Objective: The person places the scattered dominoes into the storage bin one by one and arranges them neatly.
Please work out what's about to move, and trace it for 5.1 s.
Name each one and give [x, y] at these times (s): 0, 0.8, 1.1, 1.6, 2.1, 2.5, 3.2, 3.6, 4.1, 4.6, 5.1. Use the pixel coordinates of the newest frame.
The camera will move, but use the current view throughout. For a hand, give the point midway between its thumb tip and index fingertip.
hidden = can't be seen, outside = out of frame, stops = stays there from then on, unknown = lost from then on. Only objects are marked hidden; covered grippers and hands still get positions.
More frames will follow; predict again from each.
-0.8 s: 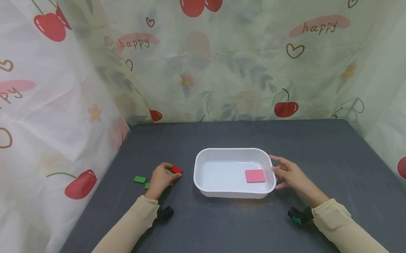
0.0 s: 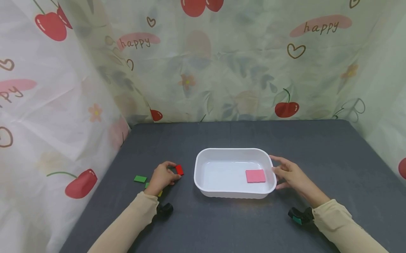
red domino: [180, 170] [194, 154] [217, 157] [231, 169] [229, 175] [228, 176] [229, 176] [229, 176] [229, 177] [230, 177] [238, 176]
left hand: [179, 170] [194, 154] [215, 157] [229, 167] [228, 174] [227, 175] [226, 176] [226, 176] [227, 174] [226, 176] [233, 175]

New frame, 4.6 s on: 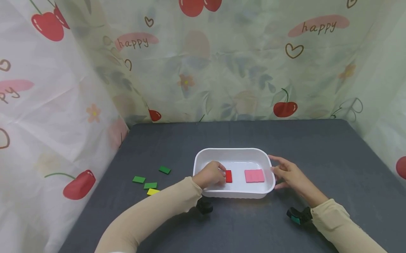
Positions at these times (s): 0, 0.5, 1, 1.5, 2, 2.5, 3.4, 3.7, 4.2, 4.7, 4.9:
red domino: [229, 176] [237, 176] [241, 176] stops
left hand: [225, 176] [232, 175] [236, 175] [238, 175] [237, 172] [224, 155] [167, 156] [162, 163] [161, 167] [165, 169] [166, 169]

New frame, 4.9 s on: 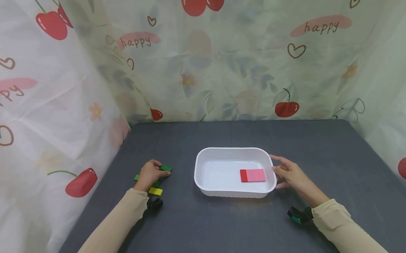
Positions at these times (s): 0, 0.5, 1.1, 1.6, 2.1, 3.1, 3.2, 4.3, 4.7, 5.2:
dark green domino: [166, 169] [167, 168] [168, 161] [198, 151] [227, 162] [230, 175] stops
left hand: [167, 168] [167, 167] [169, 160] [198, 151] [225, 161] [229, 175] stops

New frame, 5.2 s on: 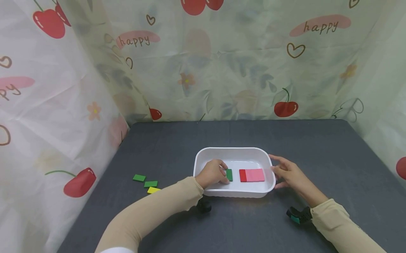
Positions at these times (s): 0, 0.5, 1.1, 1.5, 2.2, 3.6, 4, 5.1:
left hand: [227, 175] [227, 175] [224, 174] [227, 175] [233, 174] [177, 144] [148, 157] [143, 177]

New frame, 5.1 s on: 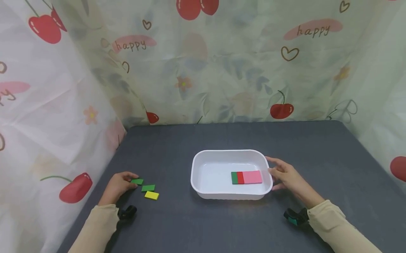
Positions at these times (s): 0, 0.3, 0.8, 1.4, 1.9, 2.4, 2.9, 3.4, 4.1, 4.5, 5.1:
light green domino: [137, 181] [140, 180] [145, 176] [152, 174] [155, 174] [156, 173] [157, 171] [168, 158] [205, 162] [221, 170] [223, 178]
left hand: [140, 180] [142, 180] [145, 177] [152, 178] [154, 175] [158, 172] [160, 171] [170, 157] [206, 161] [221, 169] [223, 177]

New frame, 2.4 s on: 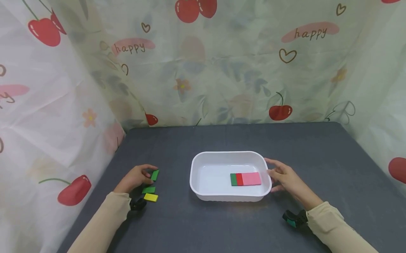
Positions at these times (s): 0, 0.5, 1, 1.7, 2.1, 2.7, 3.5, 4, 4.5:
light green domino: [155, 175] [156, 173] [167, 160] [204, 163] [220, 171] [222, 179] stops
left hand: [158, 174] [159, 173] [169, 159] [205, 163] [220, 171] [222, 178] [222, 179] [221, 178] [219, 180]

